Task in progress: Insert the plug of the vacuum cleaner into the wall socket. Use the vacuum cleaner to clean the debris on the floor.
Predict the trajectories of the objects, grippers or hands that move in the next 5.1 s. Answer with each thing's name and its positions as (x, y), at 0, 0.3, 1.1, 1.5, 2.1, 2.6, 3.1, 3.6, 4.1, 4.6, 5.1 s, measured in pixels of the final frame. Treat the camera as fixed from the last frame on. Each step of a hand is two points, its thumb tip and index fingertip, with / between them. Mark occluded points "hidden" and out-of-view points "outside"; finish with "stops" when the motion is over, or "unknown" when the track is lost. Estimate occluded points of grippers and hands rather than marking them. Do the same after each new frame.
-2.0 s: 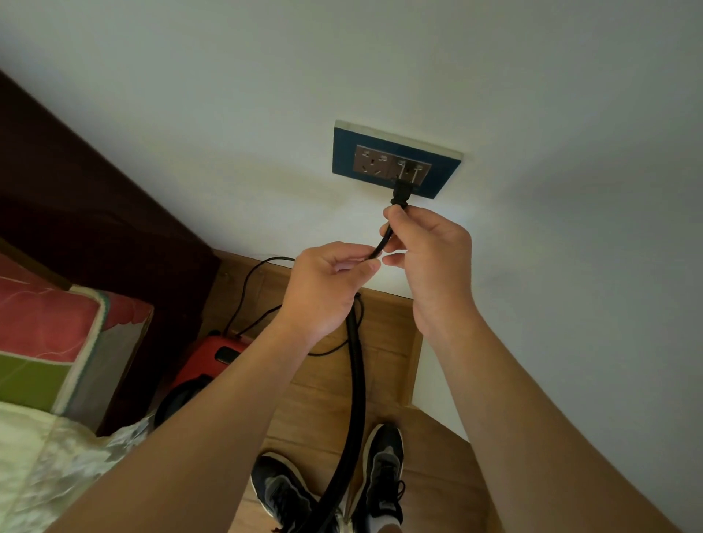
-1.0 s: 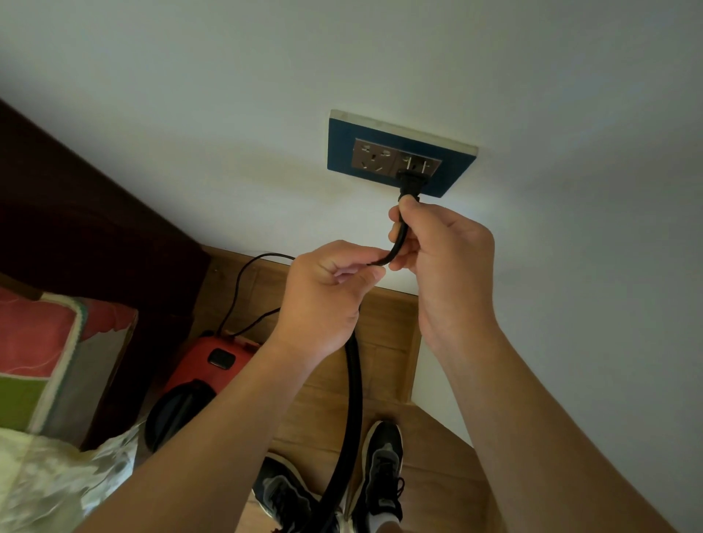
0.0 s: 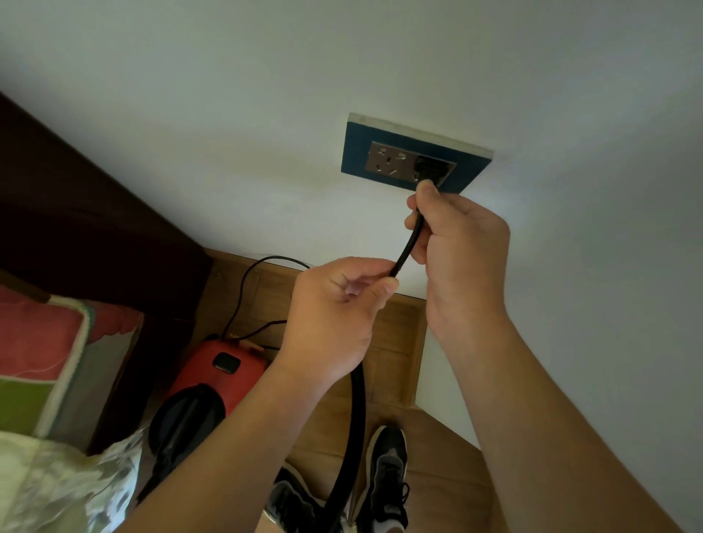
black power plug with cord: (429, 171) (431, 172) (436, 175) (438, 176) (434, 171) (436, 157) (430, 149) (426, 147) outside stops
left hand: (392, 280)/(399, 262) (395, 286)/(402, 271) (404, 286)/(410, 272) (406, 299)/(424, 296) (392, 297)/(407, 285) (381, 302)/(402, 292) (375, 331)/(355, 265) (325, 339)/(315, 281) (223, 402)/(211, 341) (57, 478)/(62, 422) outside
right hand: (420, 182)/(404, 202) (421, 182)/(403, 198) (424, 180)/(406, 199) (420, 180)/(407, 201) (424, 179)/(405, 201) (425, 181)/(401, 212) (428, 180)/(408, 205) (424, 202)/(416, 208) (322, 335)/(326, 281) (191, 393)/(203, 330) (31, 464)/(52, 392)

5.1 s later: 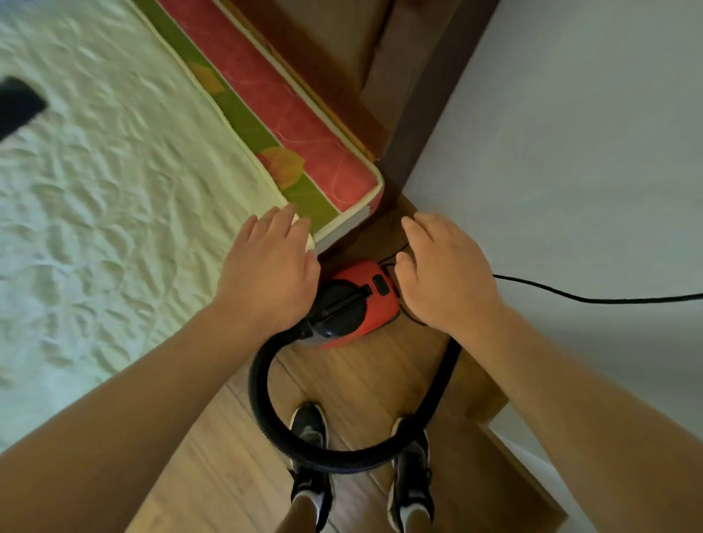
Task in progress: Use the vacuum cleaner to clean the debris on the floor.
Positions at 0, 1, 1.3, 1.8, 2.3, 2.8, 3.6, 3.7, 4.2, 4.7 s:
black ribbed vacuum hose: (324, 459) (324, 459) (324, 459) (324, 459) (324, 459) (294, 431) (264, 422) (255, 423) (238, 432) (206, 458)
left hand: (307, 253)/(297, 227) (200, 402)/(180, 377) (203, 446)/(185, 422) (230, 474)/(214, 460) (241, 475)/(229, 465) (262, 462)/(257, 460) (239, 448)/(230, 451) (232, 455)/(223, 457) (242, 495)/(225, 491) (180, 515)/(162, 506)
right hand: (401, 250)/(408, 218) (285, 352)/(280, 324) (261, 390)/(247, 361) (267, 424)/(240, 409) (287, 420)/(257, 426) (261, 418)/(236, 411) (246, 429)/(212, 429) (238, 429)/(210, 427) (198, 424)/(173, 412) (189, 485)/(150, 490)

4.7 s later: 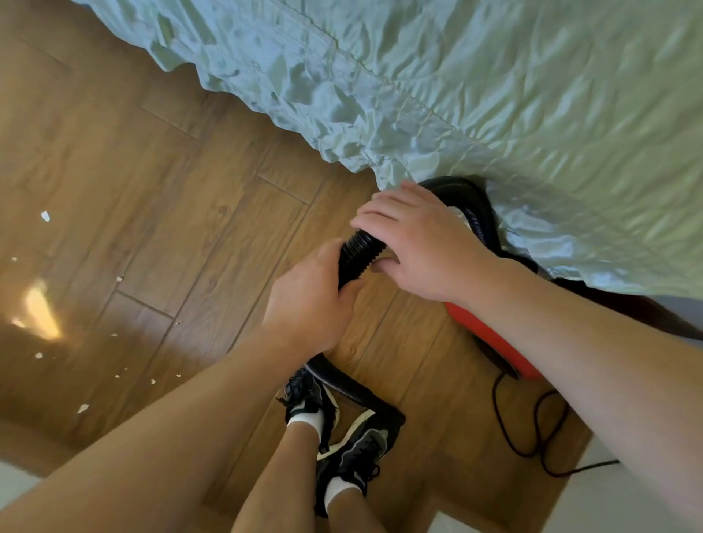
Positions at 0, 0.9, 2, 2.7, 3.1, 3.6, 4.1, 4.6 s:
black ribbed vacuum hose: (357, 253) (304, 180) (209, 190) (87, 248) (38, 284) (13, 303) outside outside
left hand: (359, 274)/(353, 247) (282, 202)/(276, 166) (191, 205)/(181, 166) (77, 258)/(58, 232) (38, 292)/outside outside outside outside
right hand: (380, 265)/(365, 225) (313, 194)/(313, 154) (205, 199)/(203, 174) (73, 259)/(93, 239) (59, 277)/(84, 274) (65, 316)/(68, 301) outside (55, 334)/(52, 290)

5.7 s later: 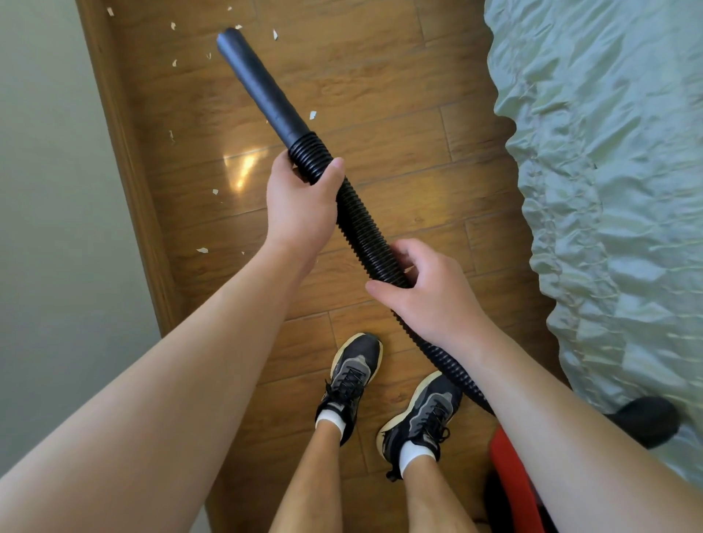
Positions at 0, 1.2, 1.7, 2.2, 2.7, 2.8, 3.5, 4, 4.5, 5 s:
black ribbed vacuum hose: (357, 225) (511, 370) (527, 461) (541, 520) outside outside outside outside outside outside
left hand: (336, 157)/(324, 157) (545, 318)/(530, 304) (567, 417)/(559, 397) (585, 491)/(578, 470) outside/(564, 517) outside/(561, 522) outside/(541, 526) outside/(542, 521) (536, 532)/(529, 512) (531, 525)/(526, 507)
right hand: (367, 278)/(379, 248) (490, 381)/(497, 371) (508, 468)/(516, 450) (522, 525)/(535, 500) outside outside outside outside outside outside

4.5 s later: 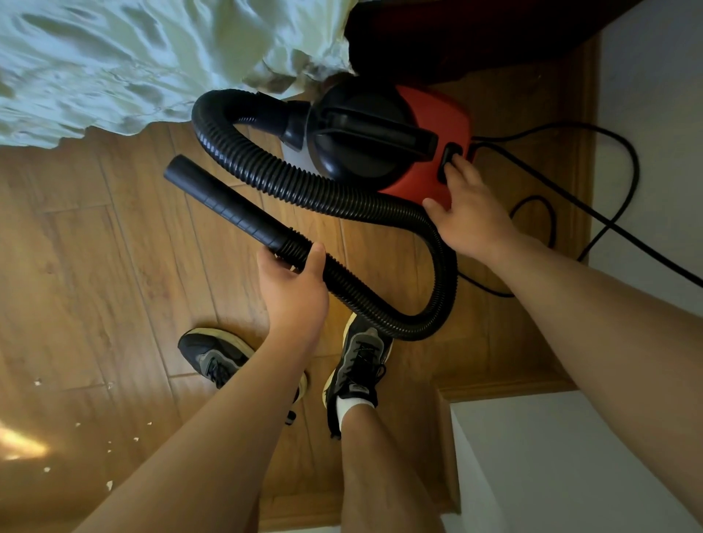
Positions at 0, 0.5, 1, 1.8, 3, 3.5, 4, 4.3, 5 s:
black ribbed vacuum hose: (351, 291) (344, 291) (341, 291) (259, 310) outside outside outside outside (75, 452)
left hand: (314, 241)/(298, 239) (308, 244)/(291, 242) (303, 240)/(287, 238) (201, 247)/(183, 240) outside outside outside outside (80, 450)/(95, 433)
right hand: (424, 198)/(448, 159) (428, 184)/(444, 154) (419, 195)/(443, 162) (273, 293)/(289, 235) outside outside outside outside (56, 481)/(71, 475)

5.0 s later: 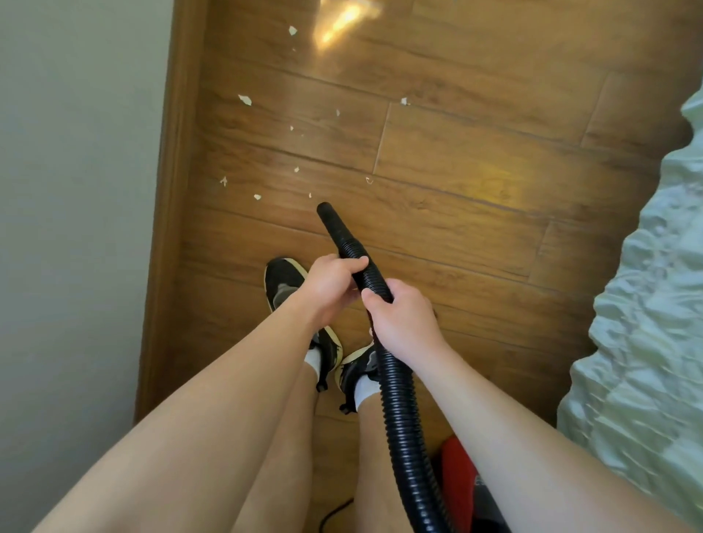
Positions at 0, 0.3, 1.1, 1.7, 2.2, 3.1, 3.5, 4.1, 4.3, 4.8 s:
black ribbed vacuum hose: (373, 284) (359, 274) (317, 263) (285, 259) (311, 287) (396, 288) (398, 270) (352, 248) (332, 241) (286, 231)
left hand: (364, 263)/(367, 264) (349, 253)/(351, 250) (307, 242)/(312, 244) (275, 238)/(279, 240) (299, 266)/(302, 263) (391, 264)/(386, 257) (393, 245)/(390, 239) (345, 224)/(346, 226) (323, 218)/(326, 220) (275, 211)/(277, 214)
right hand: (364, 285)/(363, 300) (350, 274)/(350, 288) (301, 271)/(308, 268) (272, 264)/(282, 265) (301, 294)/(309, 300) (388, 294)/(389, 304) (390, 274)/(390, 283) (344, 250)/(346, 262) (321, 241)/(327, 253) (274, 231)/(281, 245)

